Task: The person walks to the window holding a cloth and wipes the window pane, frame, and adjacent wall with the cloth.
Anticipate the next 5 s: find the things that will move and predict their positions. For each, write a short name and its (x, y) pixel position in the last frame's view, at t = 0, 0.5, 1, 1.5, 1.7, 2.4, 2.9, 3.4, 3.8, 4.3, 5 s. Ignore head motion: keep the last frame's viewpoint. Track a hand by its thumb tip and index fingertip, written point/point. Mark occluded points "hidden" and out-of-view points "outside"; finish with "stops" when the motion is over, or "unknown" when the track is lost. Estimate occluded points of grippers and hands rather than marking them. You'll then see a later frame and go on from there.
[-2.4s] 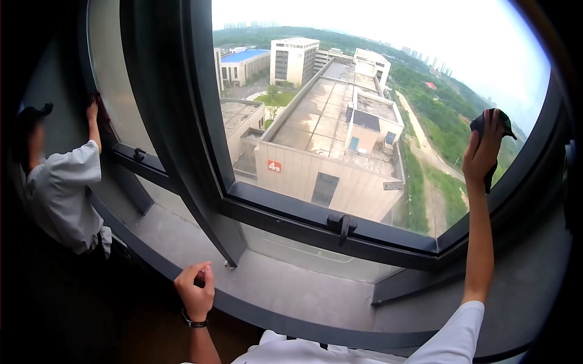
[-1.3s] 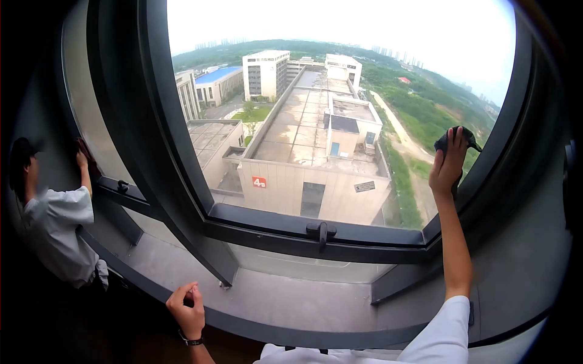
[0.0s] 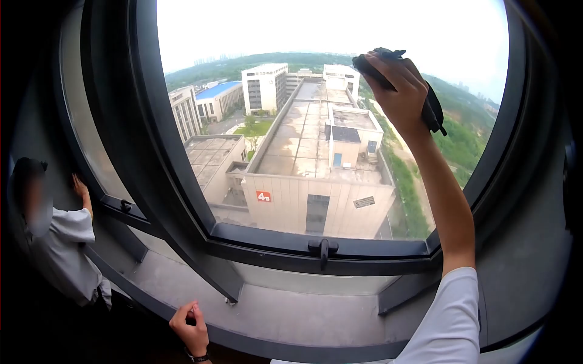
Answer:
dark gray and yellow cleaning cloth: (401, 77) (404, 59) (396, 47) (443, 111) (461, 94) (480, 118) (417, 194) (464, 156) (474, 108) (471, 106) (471, 98)
right hand: (363, 67)/(368, 57) (371, 47)/(383, 51) (376, 43)/(385, 43) (426, 93)/(434, 101) (446, 77)/(457, 87) (471, 104)/(480, 108) (400, 194)/(404, 189) (453, 146)/(461, 148) (461, 94)/(472, 95) (461, 94)/(469, 95) (459, 88)/(469, 89)

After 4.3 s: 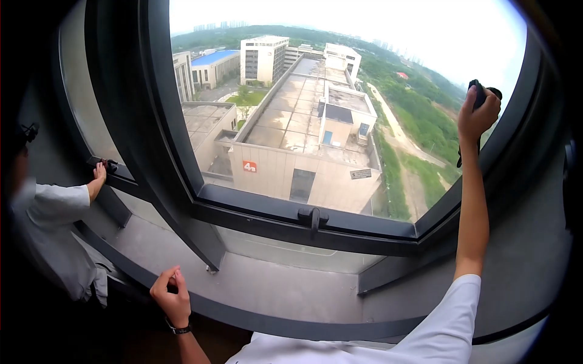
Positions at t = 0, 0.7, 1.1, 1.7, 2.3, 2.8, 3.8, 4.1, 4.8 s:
dark gray and yellow cleaning cloth: (480, 100) (481, 92) (450, 150) (461, 154) (472, 138) (496, 110) (466, 83) (441, 67) outside
right hand: (472, 86)/(479, 89) (471, 81)/(480, 84) (440, 141)/(447, 140) (451, 146)/(459, 144) (462, 129)/(468, 131) (491, 94)/(495, 98) (453, 65)/(460, 69) (422, 50)/(432, 55) outside

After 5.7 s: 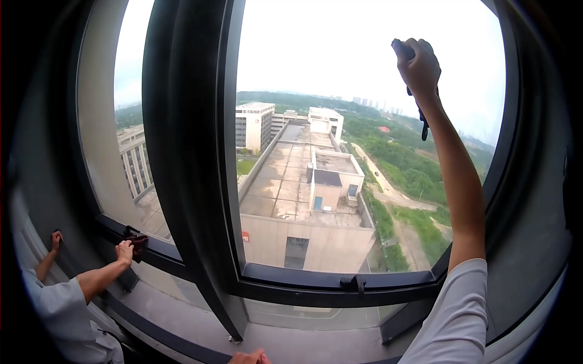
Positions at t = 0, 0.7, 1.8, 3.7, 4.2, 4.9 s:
dark gray and yellow cleaning cloth: (412, 66) (358, 109) (490, 164) (464, 242) (531, 267) hidden
left hand: (260, 355)/(261, 351) (262, 357)/(261, 359) (266, 348)/(259, 356) (291, 355)/(280, 355) (368, 363)/(369, 360) outside/(370, 363)
right hand: (394, 46)/(400, 54) (330, 111)/(337, 111) (483, 162)/(491, 152) (465, 220)/(465, 219) (536, 245)/(536, 234) unknown

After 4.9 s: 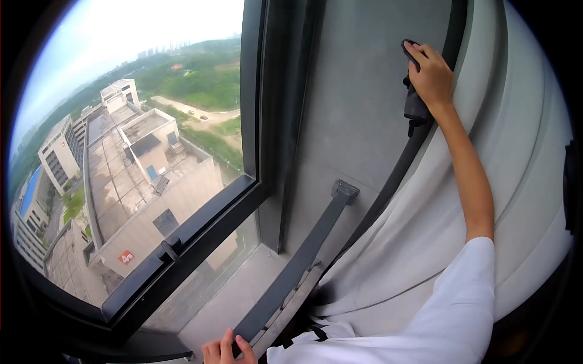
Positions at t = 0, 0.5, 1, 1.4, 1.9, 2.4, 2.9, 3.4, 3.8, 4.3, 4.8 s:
dark gray and yellow cleaning cloth: (416, 88) (426, 101) (391, 118) (347, 173) (340, 175) (301, 98) (290, 117) (282, 187) (253, 238) (230, 324) (231, 332)
left hand: (236, 337)/(232, 332) (239, 334)/(235, 333) (239, 335)/(234, 331) (236, 335)/(231, 329) (236, 342)/(229, 332) (231, 331)/(228, 327) (228, 332)/(226, 326) (227, 332)/(223, 328) (232, 331)/(224, 324) (204, 344)/(198, 342) (222, 354)/(215, 359)
right hand: (411, 64)/(403, 49) (423, 80)/(416, 66) (386, 90)/(377, 78) (336, 159)/(329, 158) (326, 161)/(321, 159) (304, 67)/(306, 55) (296, 91)/(297, 81) (280, 154)/(272, 139) (257, 214)/(236, 188) (253, 305)/(253, 301) (248, 298)/(236, 293)

